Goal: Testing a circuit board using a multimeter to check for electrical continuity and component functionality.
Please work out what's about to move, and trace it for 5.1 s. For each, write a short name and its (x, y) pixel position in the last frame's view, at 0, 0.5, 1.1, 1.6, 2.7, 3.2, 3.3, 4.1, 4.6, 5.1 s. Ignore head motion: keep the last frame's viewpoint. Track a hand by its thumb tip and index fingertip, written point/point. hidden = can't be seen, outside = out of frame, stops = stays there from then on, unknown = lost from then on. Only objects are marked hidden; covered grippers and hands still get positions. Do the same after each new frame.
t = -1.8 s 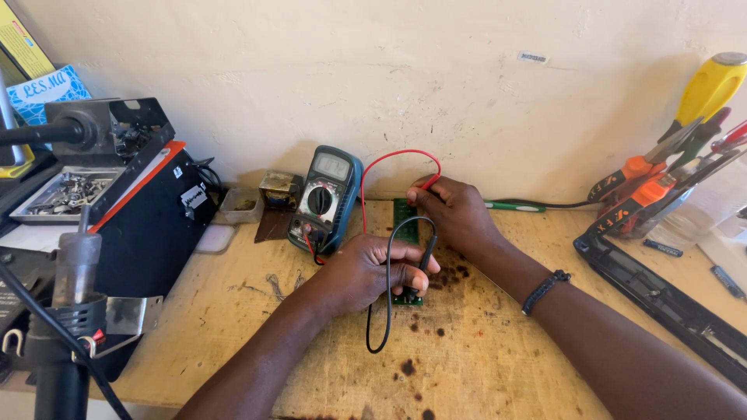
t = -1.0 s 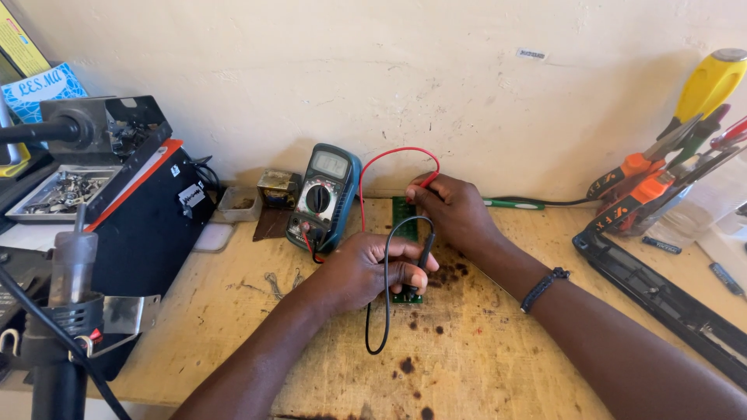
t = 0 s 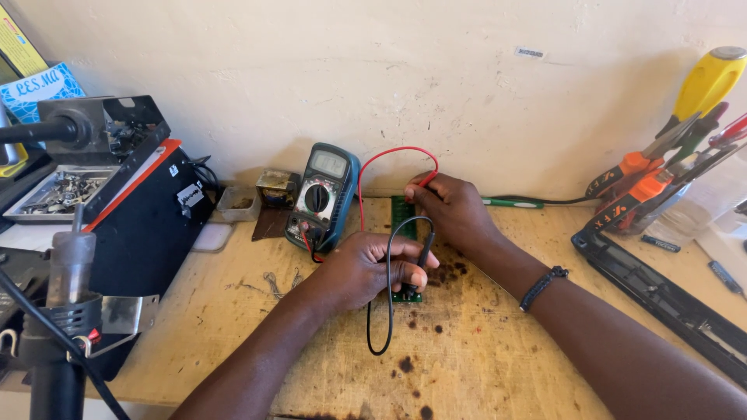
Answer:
black multimeter probe: (423, 258) (422, 258) (422, 258) (423, 257) (372, 266) stops
left hand: (428, 279)/(435, 264) (429, 278)/(436, 263) (429, 279)/(436, 264) (428, 277)/(435, 262) (396, 296)/(391, 275) stops

